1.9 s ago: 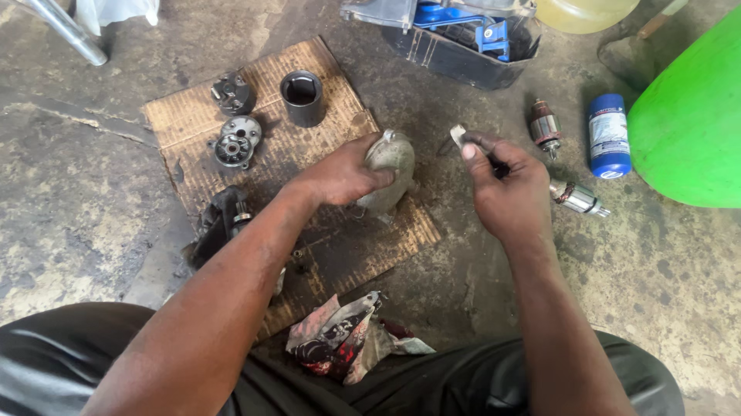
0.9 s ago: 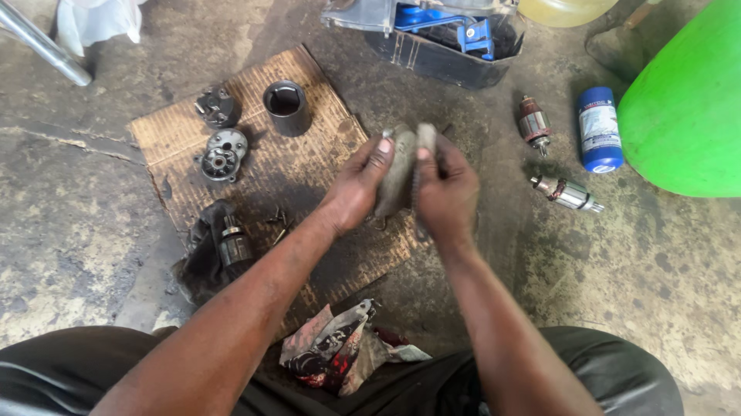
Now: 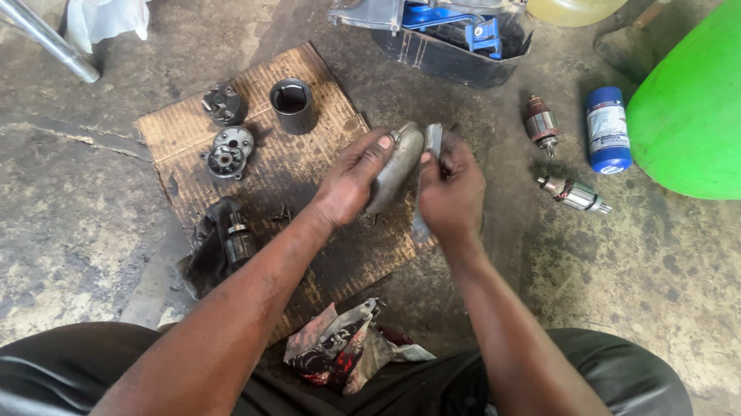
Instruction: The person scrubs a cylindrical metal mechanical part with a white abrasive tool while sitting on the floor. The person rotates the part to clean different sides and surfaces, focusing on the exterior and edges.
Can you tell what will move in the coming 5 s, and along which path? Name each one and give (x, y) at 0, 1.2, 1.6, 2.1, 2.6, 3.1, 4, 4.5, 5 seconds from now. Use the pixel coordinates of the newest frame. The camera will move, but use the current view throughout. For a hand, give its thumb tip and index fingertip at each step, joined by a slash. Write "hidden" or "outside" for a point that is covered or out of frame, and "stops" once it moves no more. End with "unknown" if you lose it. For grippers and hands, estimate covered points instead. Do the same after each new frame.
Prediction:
round grey metal housing with bracket: (395, 166) (375, 172) (377, 171) (392, 168) (393, 162) (392, 167) (373, 162) (371, 165) (379, 169)
flat whitish abrasive strip tool: (432, 150) (415, 144) (414, 139) (432, 141) (430, 137) (473, 124) (454, 122) (387, 163) (398, 173)
left hand: (385, 137)/(388, 127) (376, 132)/(390, 155) (385, 141)/(392, 156) (407, 179)/(411, 168) (404, 175)/(410, 160) (396, 160)/(403, 155) (376, 164)/(369, 136) (384, 179)/(371, 137) (388, 192)/(380, 151)
right hand: (424, 149)/(431, 123) (422, 160)/(414, 146) (421, 148)/(418, 134) (433, 145)/(433, 123) (434, 144)/(435, 119) (470, 126)/(476, 129) (459, 144)/(461, 137) (391, 182)/(386, 158) (392, 178)/(395, 159)

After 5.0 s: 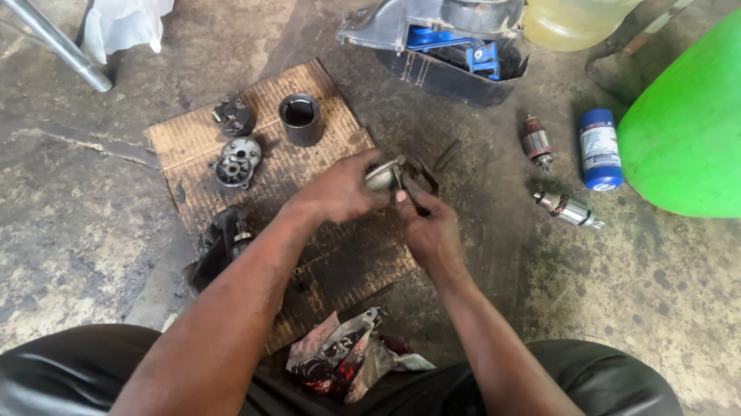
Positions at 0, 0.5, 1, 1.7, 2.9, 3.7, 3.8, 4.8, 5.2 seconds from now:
flat whitish abrasive strip tool: (402, 184) (408, 185) (410, 183) (412, 186) (409, 188) (408, 186) (414, 184) (423, 158) (414, 165)
left hand: (392, 202)/(384, 163) (389, 208)/(388, 168) (387, 205)/(386, 169) (392, 206)/(388, 162) (383, 201)/(388, 170) (386, 203)/(390, 170) (387, 201)/(389, 170) (398, 205)/(398, 178) (402, 197)/(399, 176)
right hand: (396, 189)/(399, 171) (405, 192)/(406, 181) (406, 190)/(407, 188) (417, 200)/(418, 194) (418, 200)/(415, 195) (406, 208)/(410, 184) (410, 199)/(416, 172) (421, 170)/(427, 142) (409, 182)/(419, 155)

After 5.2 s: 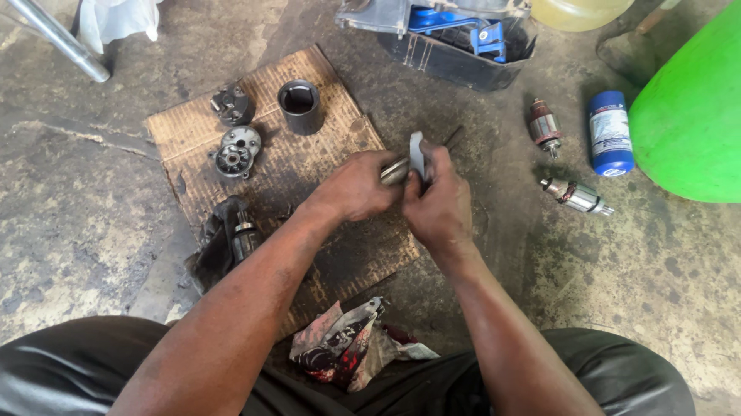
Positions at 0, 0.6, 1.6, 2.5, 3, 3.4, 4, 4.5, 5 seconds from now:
flat whitish abrasive strip tool: (417, 155) (426, 142) (421, 177) (415, 172) (422, 155) (438, 155) (437, 152) (422, 163) (418, 167)
left hand: (404, 188)/(402, 167) (405, 186)/(399, 175) (396, 191)/(394, 160) (394, 194)/(397, 170) (395, 206)/(399, 177) (396, 207)/(401, 179) (396, 195)/(396, 171) (397, 191)/(398, 171) (396, 199)/(400, 177)
right hand: (412, 173)/(422, 144) (422, 159)/(441, 119) (437, 200)/(427, 180) (419, 183)/(418, 173) (434, 162)/(429, 147) (452, 158)/(440, 148) (437, 161)/(444, 152) (421, 173)/(427, 158) (422, 176)/(425, 166)

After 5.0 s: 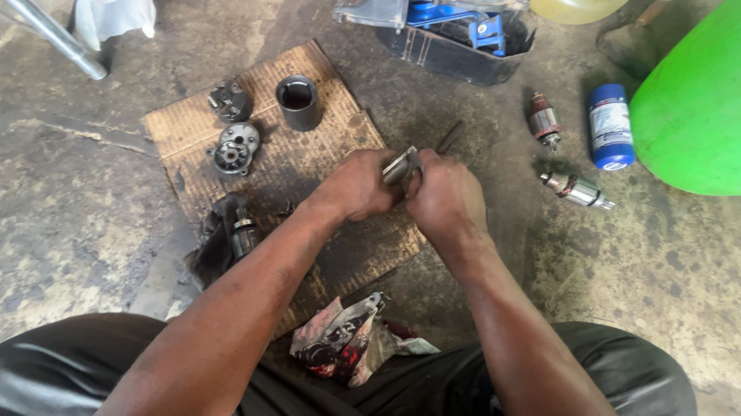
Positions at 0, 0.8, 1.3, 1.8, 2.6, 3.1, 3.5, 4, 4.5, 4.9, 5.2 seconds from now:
round grey metal housing with bracket: (396, 169) (392, 170) (390, 164) (392, 171) (392, 172) (394, 169) (372, 147) (390, 162) (374, 150) (366, 161) (364, 168)
flat whitish abrasive strip tool: (413, 163) (403, 174) (391, 173) (415, 165) (417, 168) (452, 148) (431, 153) (474, 133) (433, 143) (399, 166) (384, 162)
left hand: (392, 195)/(396, 174) (394, 198)/(393, 166) (388, 202)/(392, 165) (390, 203)/(394, 164) (386, 203)/(392, 162) (389, 197)/(391, 162) (375, 173)/(377, 135) (360, 194)/(401, 165) (370, 172)/(370, 149) (380, 144)/(363, 121) (361, 123)/(359, 122)
right hand: (418, 173)/(421, 163) (406, 188)/(404, 174) (397, 191)/(396, 175) (418, 174)/(426, 174) (413, 178)/(424, 173) (450, 160)/(457, 152) (426, 161)/(428, 133) (470, 142)/(471, 110) (437, 168)/(432, 143) (394, 182)/(391, 159) (386, 182)/(384, 160)

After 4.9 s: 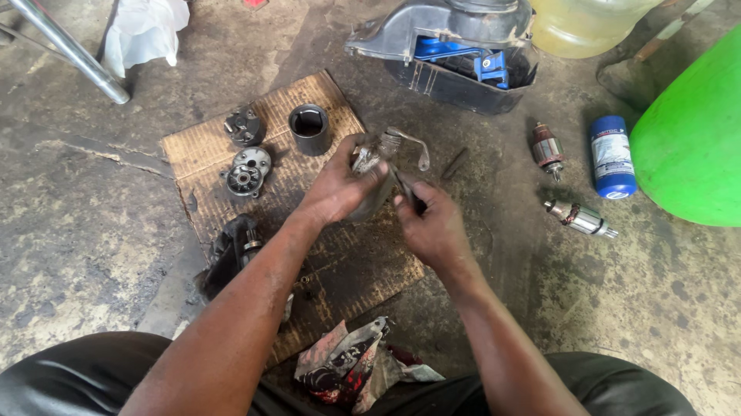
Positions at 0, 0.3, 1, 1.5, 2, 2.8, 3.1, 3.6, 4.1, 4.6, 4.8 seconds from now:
round grey metal housing with bracket: (373, 180) (370, 187) (382, 186) (383, 181) (387, 182) (389, 179) (391, 179) (399, 185) (405, 181) (397, 180) (404, 179)
flat whitish abrasive strip tool: (404, 186) (390, 182) (400, 179) (398, 171) (407, 170) (406, 177) (409, 174) (418, 169) (422, 170) (415, 176) (425, 170)
left hand: (386, 165)/(370, 143) (369, 145)/(367, 144) (376, 148)/(372, 149) (380, 157)/(387, 163) (384, 159)/(391, 157) (386, 159)/(387, 159) (386, 159)/(392, 159) (401, 169)/(403, 171) (396, 168)/(399, 173) (390, 163)/(395, 167) (396, 170)/(401, 176)
right hand: (399, 201)/(397, 179) (391, 201)/(390, 180) (396, 194)/(399, 198) (397, 189)/(402, 196) (403, 186)/(407, 179) (414, 189)/(416, 185) (418, 191)/(427, 180) (418, 185)/(435, 186) (424, 181)/(434, 188) (418, 185)/(431, 183) (425, 182)/(439, 181)

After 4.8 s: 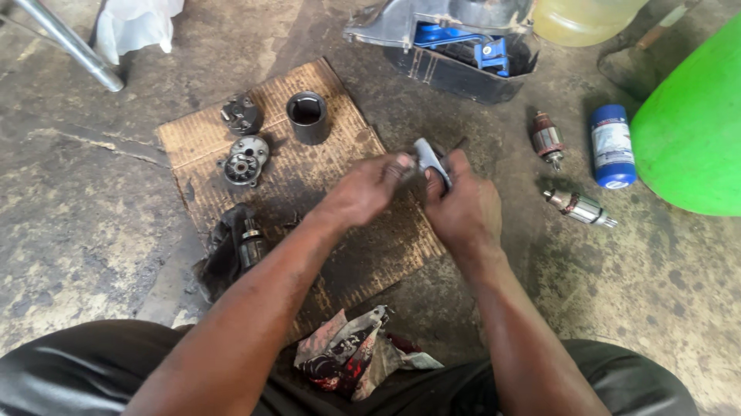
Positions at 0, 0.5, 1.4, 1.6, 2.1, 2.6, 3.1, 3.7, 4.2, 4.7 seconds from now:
round grey metal housing with bracket: (408, 169) (400, 171) (404, 169) (409, 168) (404, 169) (407, 169) (395, 178) (400, 172) (398, 166) (412, 167)
left hand: (400, 159)/(404, 166) (390, 150)/(393, 161) (398, 150)/(399, 156) (404, 154)/(406, 164) (399, 151)/(399, 152) (399, 152)/(400, 154) (392, 149)/(396, 162) (394, 153)/(399, 163) (392, 146)/(388, 155) (405, 156)/(408, 157)
right hand: (429, 171)/(443, 170) (424, 179)/(435, 163) (429, 183)/(437, 168) (430, 177)/(437, 158) (431, 181)/(435, 160) (432, 178)/(437, 163) (423, 181)/(421, 176) (423, 184)/(427, 175) (434, 181)/(439, 168) (431, 175)/(431, 166)

